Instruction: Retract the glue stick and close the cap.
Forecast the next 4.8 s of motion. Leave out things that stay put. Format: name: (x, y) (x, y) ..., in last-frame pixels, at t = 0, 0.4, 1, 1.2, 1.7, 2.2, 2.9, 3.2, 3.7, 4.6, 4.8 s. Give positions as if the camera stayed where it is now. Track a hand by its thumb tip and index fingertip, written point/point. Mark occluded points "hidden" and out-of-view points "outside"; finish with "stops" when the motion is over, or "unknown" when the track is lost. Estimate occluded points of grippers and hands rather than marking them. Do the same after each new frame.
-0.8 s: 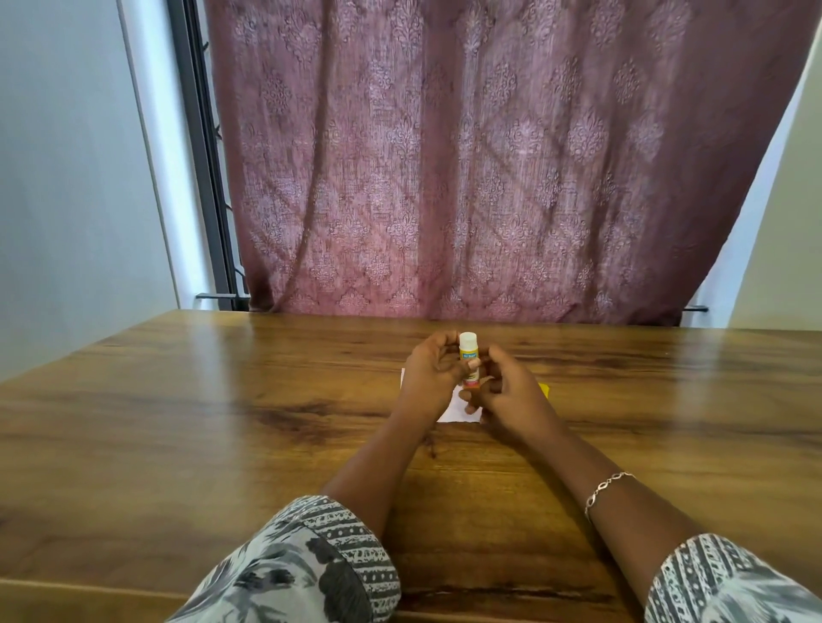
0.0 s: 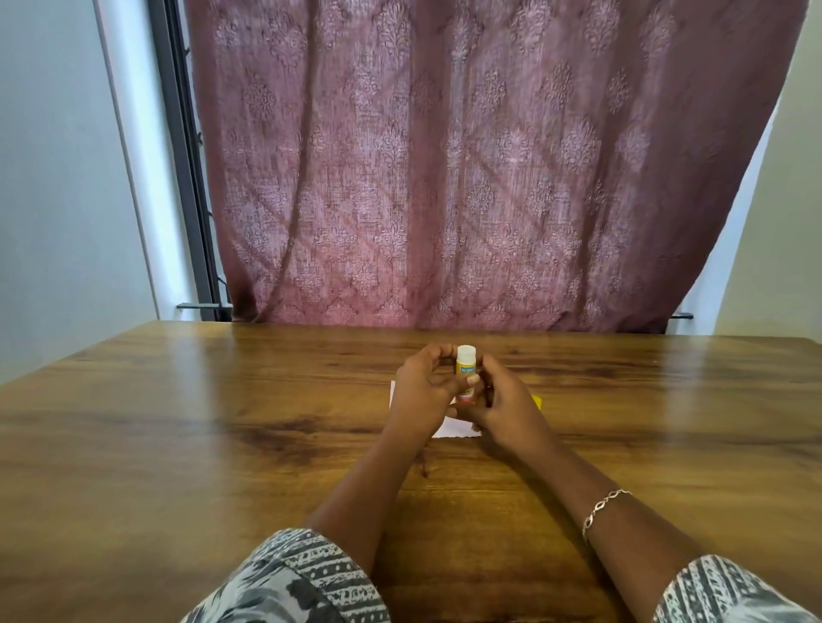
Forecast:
yellow glue stick cap: (537, 402) (537, 402) (537, 402) (537, 402) (537, 402) (535, 406) (533, 411) (527, 375) (499, 358) (492, 369) (487, 362)
right hand: (441, 409)/(453, 371) (453, 398)/(457, 370) (454, 400)/(454, 372) (450, 403)/(452, 375) (456, 405)/(449, 368) (455, 420)/(455, 365) (539, 411)/(513, 408) (516, 384)/(504, 368) (493, 367)/(492, 345) (483, 368)/(479, 363) (482, 374)/(477, 350)

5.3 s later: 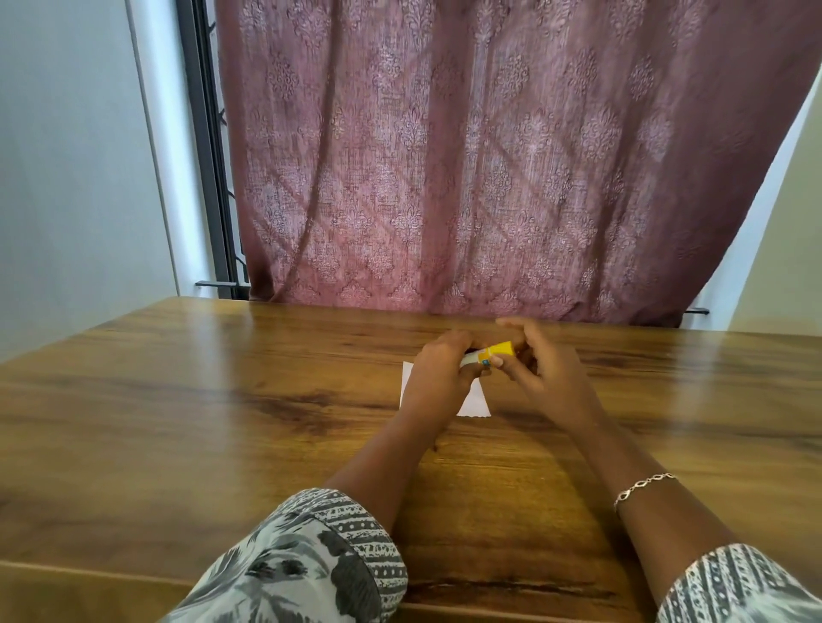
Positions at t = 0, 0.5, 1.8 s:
glue stick tube: (477, 358) (474, 354) (500, 360)
yellow glue stick cap: (502, 351) (498, 347) (525, 333)
left hand: (486, 361)/(480, 341) (489, 359)/(475, 346) (514, 378)/(493, 348)
right hand: (487, 355)/(490, 330) (489, 355)/(490, 332) (502, 340)/(503, 343)

